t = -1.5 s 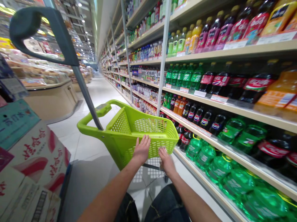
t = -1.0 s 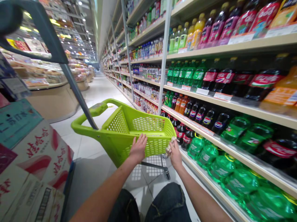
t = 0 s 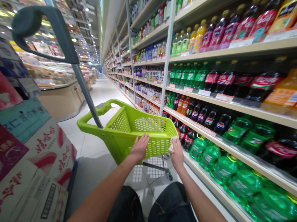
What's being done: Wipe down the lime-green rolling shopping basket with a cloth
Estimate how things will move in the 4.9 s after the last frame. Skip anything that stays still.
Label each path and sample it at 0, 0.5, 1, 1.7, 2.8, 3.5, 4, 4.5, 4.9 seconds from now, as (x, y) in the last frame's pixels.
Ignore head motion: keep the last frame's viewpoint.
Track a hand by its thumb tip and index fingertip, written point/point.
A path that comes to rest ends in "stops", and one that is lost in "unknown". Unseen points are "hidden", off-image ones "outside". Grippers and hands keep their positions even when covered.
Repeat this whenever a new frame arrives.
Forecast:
lime-green rolling shopping basket: (136, 134) (133, 134) (132, 135) (132, 136) (132, 134) (131, 135) (126, 139) (127, 136) (130, 137)
crumpled white cloth: (173, 146) (163, 143) (153, 138) (143, 152) (124, 137) (109, 154) (78, 73) (78, 77) (128, 134)
left hand: (142, 149)/(149, 138) (130, 156)/(136, 145) (123, 156)/(129, 143) (117, 159)/(123, 147) (103, 157)/(108, 142) (93, 159)/(95, 143) (87, 137)/(93, 124) (88, 139)/(95, 126) (104, 139)/(111, 128)
right hand: (172, 150)/(170, 141) (166, 151)/(161, 141) (156, 148)/(150, 139) (146, 157)/(139, 151) (127, 144)/(121, 138) (109, 156)/(103, 152) (86, 94)/(71, 86) (85, 92)/(75, 85) (130, 136)/(128, 131)

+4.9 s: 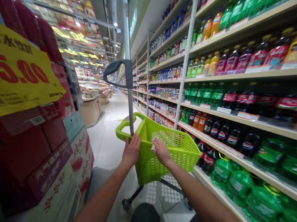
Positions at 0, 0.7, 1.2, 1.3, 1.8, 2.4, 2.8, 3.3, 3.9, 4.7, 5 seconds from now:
crumpled white cloth: (154, 146) (189, 152) (200, 157) (190, 155) (182, 153) (181, 162) (199, 159) (189, 156) (176, 168) (164, 164) (154, 153)
left hand: (136, 148)/(141, 138) (149, 151)/(153, 143) (154, 155)/(157, 145) (154, 156)/(158, 145) (155, 158)/(159, 146) (154, 158)/(158, 146) (155, 157)/(159, 146) (155, 158)/(159, 147) (153, 160)/(159, 147) (139, 164)/(145, 152) (133, 167)/(140, 154)
right hand: (156, 148)/(154, 142) (189, 152)/(184, 147) (200, 158)/(195, 151) (193, 158)/(187, 151) (187, 156)/(181, 149) (186, 171)/(179, 162) (199, 167)/(196, 156) (192, 168)/(187, 157) (179, 174)/(172, 165) (167, 168)/(160, 161) (160, 162)/(153, 153)

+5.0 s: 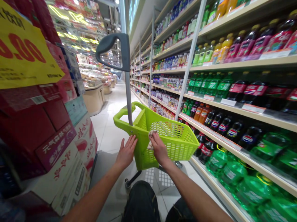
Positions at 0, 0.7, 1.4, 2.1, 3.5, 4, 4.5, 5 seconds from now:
lime-green rolling shopping basket: (156, 134) (156, 135) (154, 138) (153, 140) (159, 138) (160, 138) (162, 139) (158, 138)
crumpled white cloth: (151, 139) (136, 147) (123, 98) (125, 95) (175, 135) (192, 138) (183, 139) (181, 138)
left hand: (130, 151)/(138, 140) (122, 153)/(128, 139) (120, 130)/(124, 119) (120, 133)/(125, 121) (130, 135)/(132, 122) (131, 135)/(132, 122) (134, 136)/(136, 123) (144, 143)/(148, 130)
right hand: (157, 148)/(150, 140) (136, 148)/(132, 144) (126, 103)/(118, 97) (131, 103)/(121, 96) (174, 141)/(170, 135) (193, 146)/(188, 137) (184, 144)/(180, 135) (185, 145)/(178, 137)

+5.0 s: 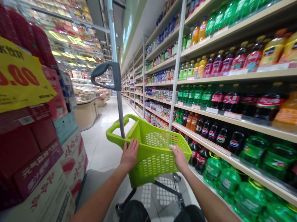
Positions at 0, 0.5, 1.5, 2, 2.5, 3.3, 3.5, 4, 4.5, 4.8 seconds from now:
lime-green rolling shopping basket: (149, 149) (151, 151) (152, 150) (155, 149) (154, 147) (154, 151) (152, 151) (160, 153) (165, 155) (162, 154)
crumpled white cloth: (172, 148) (157, 145) (144, 141) (140, 139) (156, 138) (161, 142) (160, 145) (156, 140) (164, 144) (171, 141)
left hand: (135, 156)/(139, 142) (140, 158)/(142, 144) (119, 141)/(119, 136) (134, 145)/(135, 139) (158, 148)/(156, 135) (158, 142)/(160, 136) (157, 143)/(159, 138) (154, 140)/(156, 136) (161, 139)/(162, 135) (170, 143)/(169, 135)
right hand: (177, 155)/(170, 147) (163, 155)/(157, 146) (148, 150)/(142, 142) (142, 150)/(136, 142) (162, 142)/(155, 136) (170, 140)/(169, 134) (174, 141)/(172, 137) (173, 148)/(170, 147) (185, 150)/(180, 149) (183, 150)/(178, 148)

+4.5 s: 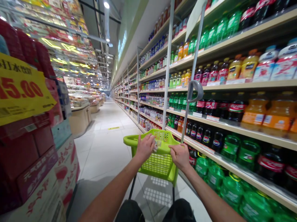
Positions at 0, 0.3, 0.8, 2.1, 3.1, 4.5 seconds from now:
lime-green rolling shopping basket: (155, 154) (153, 153) (149, 154) (145, 155) (150, 154) (149, 154)
crumpled white cloth: (155, 145) (161, 142) (164, 145) (122, 139) (145, 140) (162, 141)
left hand: (152, 141)/(154, 137) (160, 144)/(160, 137) (163, 145)/(163, 139) (126, 140)/(126, 136) (149, 143)/(150, 138) (162, 146)/(163, 141)
right hand: (172, 148)/(168, 148) (170, 148)/(166, 147) (168, 148)/(164, 148) (163, 147)/(161, 147) (174, 147)/(170, 145) (177, 150)/(174, 142)

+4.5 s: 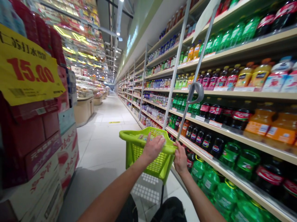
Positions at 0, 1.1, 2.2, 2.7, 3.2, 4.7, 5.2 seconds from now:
crumpled white cloth: (163, 139) (134, 132) (147, 131) (150, 137) (162, 138) (161, 142) (153, 140)
left hand: (162, 144)/(165, 140) (137, 134)/(139, 131) (147, 132)/(149, 129) (143, 138)/(142, 139) (149, 144)/(144, 140) (150, 145)/(145, 143) (151, 146)/(145, 143)
right hand: (177, 150)/(175, 142) (168, 145)/(166, 138) (173, 140)/(171, 136) (155, 144)/(151, 137) (165, 147)/(160, 142) (166, 150)/(160, 143) (160, 146)/(154, 141)

